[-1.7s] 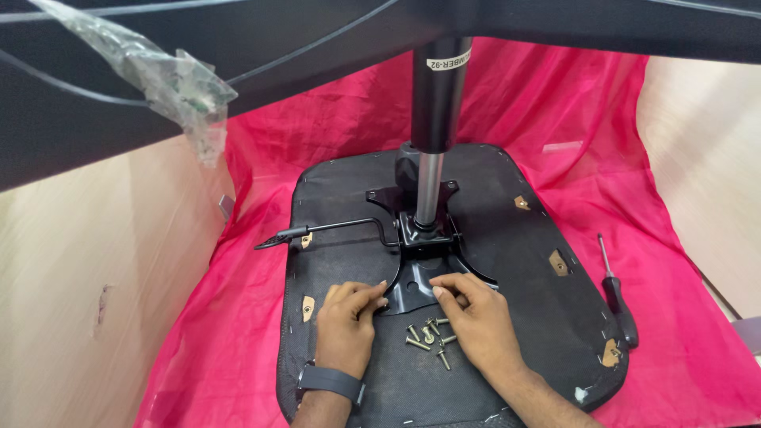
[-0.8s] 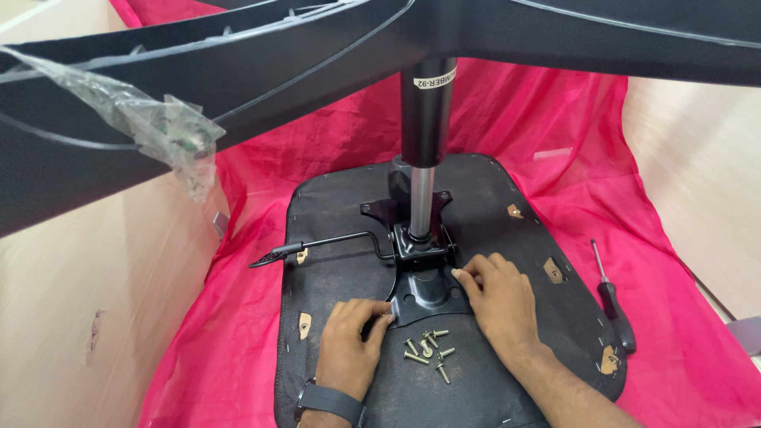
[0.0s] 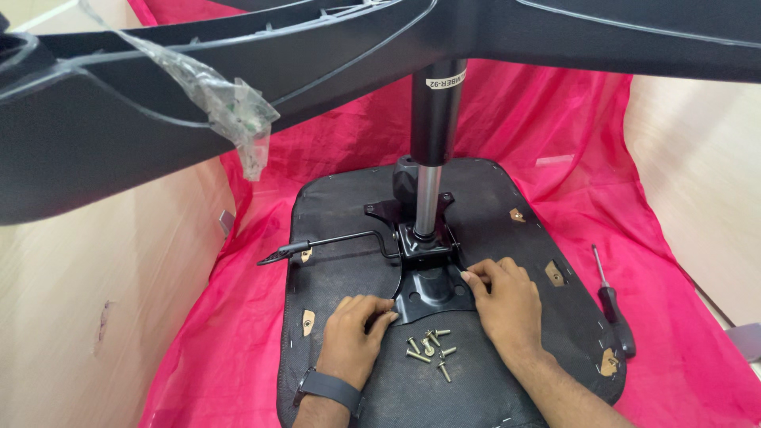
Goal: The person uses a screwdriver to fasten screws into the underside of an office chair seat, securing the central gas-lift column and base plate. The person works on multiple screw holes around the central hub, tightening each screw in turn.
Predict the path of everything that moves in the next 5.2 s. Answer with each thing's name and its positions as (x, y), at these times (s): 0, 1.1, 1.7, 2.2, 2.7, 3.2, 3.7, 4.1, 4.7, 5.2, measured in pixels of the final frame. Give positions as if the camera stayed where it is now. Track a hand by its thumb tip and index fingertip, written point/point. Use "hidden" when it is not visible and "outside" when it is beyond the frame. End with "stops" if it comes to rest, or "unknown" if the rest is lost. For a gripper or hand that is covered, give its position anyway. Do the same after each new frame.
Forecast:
black-handled screwdriver: (611, 307) (626, 266) (453, 229) (406, 234) (397, 245) (381, 250) (384, 249) (393, 243) (384, 250) (389, 255)
left hand: (393, 315)/(387, 307) (401, 321)/(379, 322) (399, 322)/(382, 320) (399, 319)/(383, 317) (396, 318)/(381, 317) (397, 319)/(380, 318) (397, 319)/(380, 319) (396, 319)/(382, 316) (395, 319)/(378, 319) (394, 320)/(377, 321)
right hand: (464, 276)/(473, 277) (625, 266)/(656, 255) (457, 201)/(477, 162) (402, 196)/(416, 146) (392, 229)/(401, 181) (356, 253)/(368, 192) (348, 244)/(361, 191) (360, 240)/(371, 193) (362, 249)/(356, 194) (360, 248)/(363, 199)

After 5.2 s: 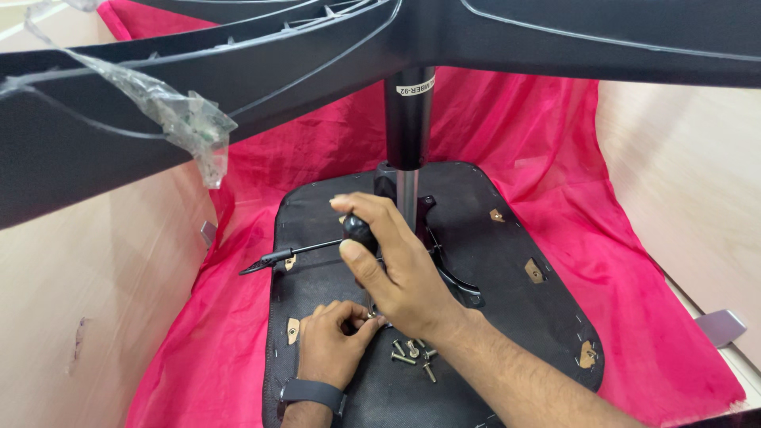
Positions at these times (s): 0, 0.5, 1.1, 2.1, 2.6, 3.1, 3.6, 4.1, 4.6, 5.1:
right hand: (339, 246)/(340, 200) (356, 231)/(352, 192) (323, 259)/(333, 191) (327, 255)/(335, 202) (320, 254)/(337, 204) (328, 246)/(345, 200) (330, 244)/(337, 205) (346, 245)/(346, 202) (348, 243)/(348, 197) (339, 244)/(345, 199)

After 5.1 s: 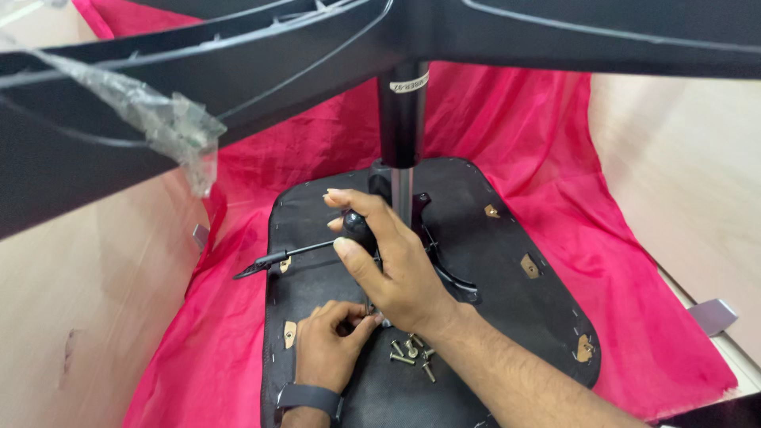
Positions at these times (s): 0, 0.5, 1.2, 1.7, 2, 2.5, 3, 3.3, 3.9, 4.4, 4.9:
right hand: (331, 244)/(337, 197) (324, 244)/(338, 168) (319, 245)/(330, 196) (338, 244)/(336, 200) (322, 254)/(337, 204) (311, 240)/(326, 191) (315, 262)/(326, 198) (332, 246)/(346, 186) (321, 256)/(333, 207) (353, 248)/(353, 204) (345, 245)/(343, 204)

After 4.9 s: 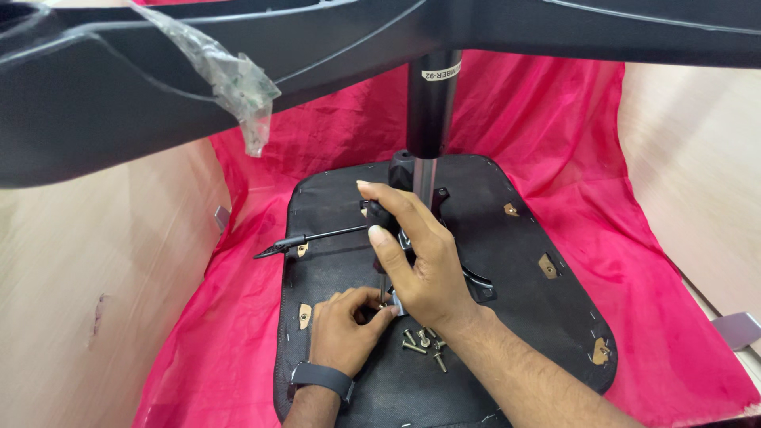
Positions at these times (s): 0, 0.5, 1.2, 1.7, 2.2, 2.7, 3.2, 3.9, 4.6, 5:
black-handled screwdriver: (380, 241) (381, 238) (388, 242) (389, 236) (396, 237) (395, 237) (381, 240) (386, 234) (387, 239) (383, 242)
right hand: (371, 231)/(370, 191) (367, 241)/(363, 195) (347, 235)/(364, 194) (355, 233)/(369, 185) (363, 229)/(375, 194) (368, 228)/(376, 188) (341, 249)/(356, 193) (367, 236)/(367, 185) (348, 243)/(362, 196) (351, 244)/(360, 194)

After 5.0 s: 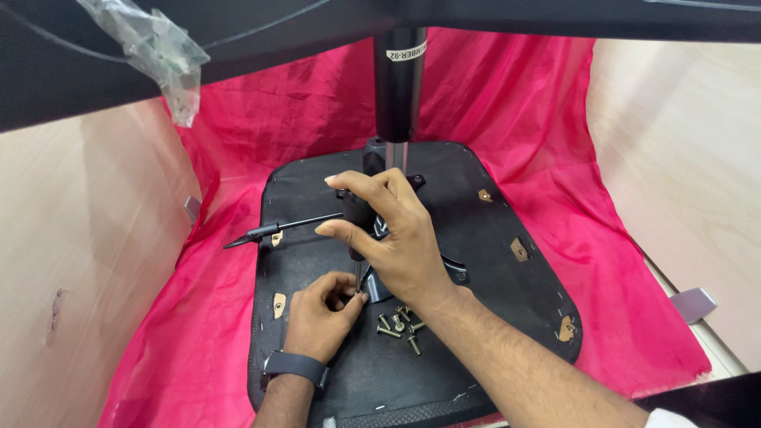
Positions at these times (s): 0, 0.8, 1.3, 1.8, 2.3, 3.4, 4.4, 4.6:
black-handled screwdriver: (358, 228) (376, 223) (380, 229) (361, 233) (360, 232) (369, 227) (363, 225) (373, 227)
right hand: (327, 230)/(334, 181) (360, 228)/(375, 158) (350, 234)/(370, 173) (324, 236)/(338, 187) (321, 239)/(335, 181) (342, 221)/(349, 183) (346, 221)/(345, 180) (335, 221)/(351, 180)

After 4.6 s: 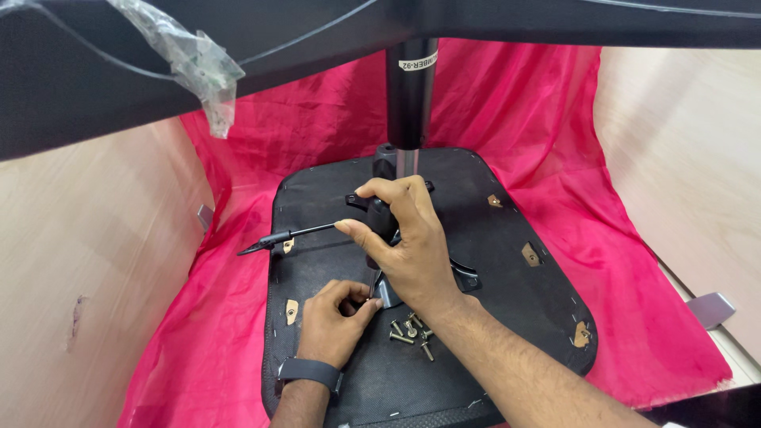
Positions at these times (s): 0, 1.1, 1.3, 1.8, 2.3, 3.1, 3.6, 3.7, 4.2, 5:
right hand: (342, 226)/(358, 184) (362, 223)/(356, 183) (355, 222)/(377, 165) (346, 227)/(356, 181) (344, 229)/(359, 172) (352, 231)/(359, 180) (359, 218)/(366, 172) (373, 220)/(372, 171) (367, 226)/(368, 180) (342, 225)/(359, 188)

